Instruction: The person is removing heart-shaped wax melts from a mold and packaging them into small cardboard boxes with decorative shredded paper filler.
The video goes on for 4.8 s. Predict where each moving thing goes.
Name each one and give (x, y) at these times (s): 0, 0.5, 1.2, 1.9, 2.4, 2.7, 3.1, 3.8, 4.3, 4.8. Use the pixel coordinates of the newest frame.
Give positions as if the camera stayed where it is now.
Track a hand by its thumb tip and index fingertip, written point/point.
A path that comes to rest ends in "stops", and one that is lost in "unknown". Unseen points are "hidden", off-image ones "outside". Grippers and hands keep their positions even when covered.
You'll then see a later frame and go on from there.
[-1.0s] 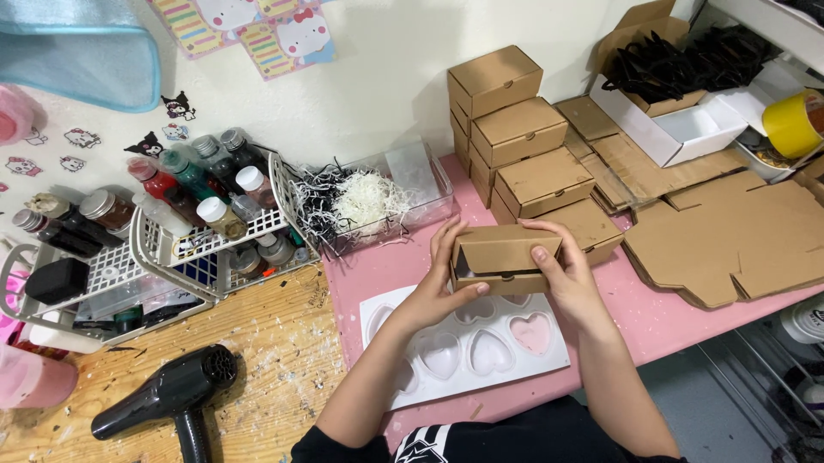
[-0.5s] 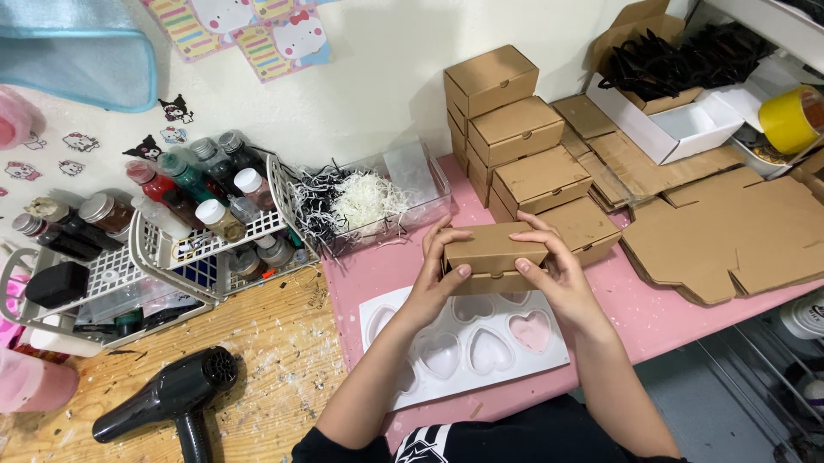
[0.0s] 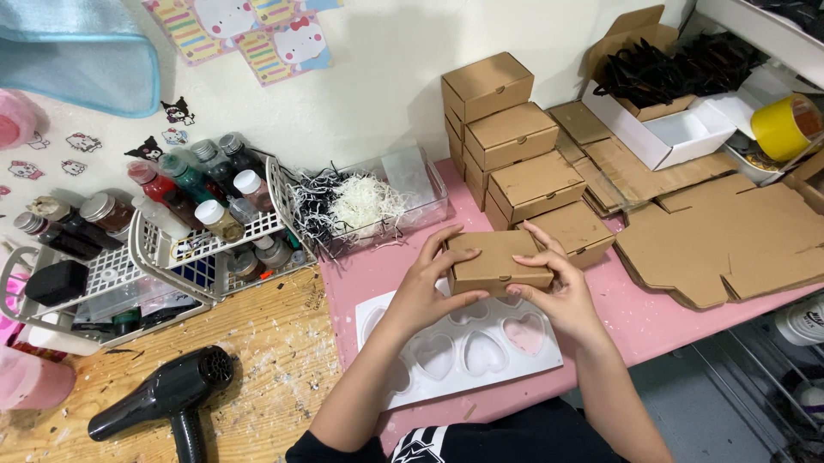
small brown cardboard box: (500, 262) (549, 256) (574, 221) (565, 221) stops
small brown cardboard box: (488, 87) (488, 87) (488, 87) (488, 87) (488, 87) (488, 87) (488, 87) (488, 87) (488, 87) (536, 93)
white silicone heart mold: (458, 340) (458, 340) (458, 340) (457, 332) (412, 297) stops
left hand: (481, 303)/(478, 252) (522, 310)/(522, 252) (548, 228)/(500, 209) (461, 276)/(458, 274) (390, 251)/(391, 248) (496, 236)/(473, 216) (506, 210)/(489, 211) (488, 167)/(470, 161) (460, 130)/(450, 114) (519, 175)/(488, 120)
right hand: (510, 292)/(515, 265) (570, 285)/(567, 267) (613, 216)/(621, 187) (586, 303)/(581, 307) (526, 307)/(523, 291) (660, 211)/(639, 202) (600, 184)/(571, 191) (570, 137)/(558, 144) (564, 67)/(540, 72) (615, 107)/(596, 88)

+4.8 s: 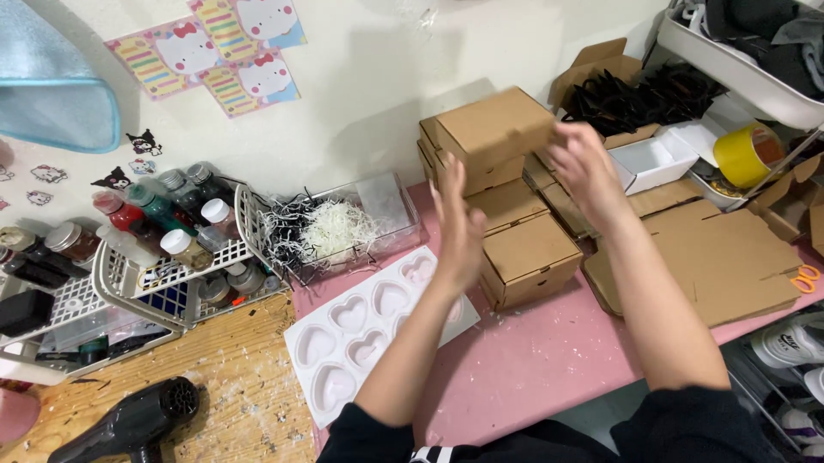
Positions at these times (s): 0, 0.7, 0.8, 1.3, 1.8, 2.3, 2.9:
small brown cardboard box: (496, 131) (503, 196) stops
left hand: (477, 213)/(450, 157) (485, 215)/(448, 197) (488, 213)/(448, 192) (468, 237)/(449, 221) (484, 267)/(469, 256) (503, 322)/(491, 282) (298, 339)/(296, 340)
right hand: (573, 144)/(557, 125) (538, 210)/(549, 167) (540, 194)/(542, 155) (600, 186)/(576, 168) (578, 249)/(553, 242) (601, 271)/(600, 246) (470, 330)/(479, 316)

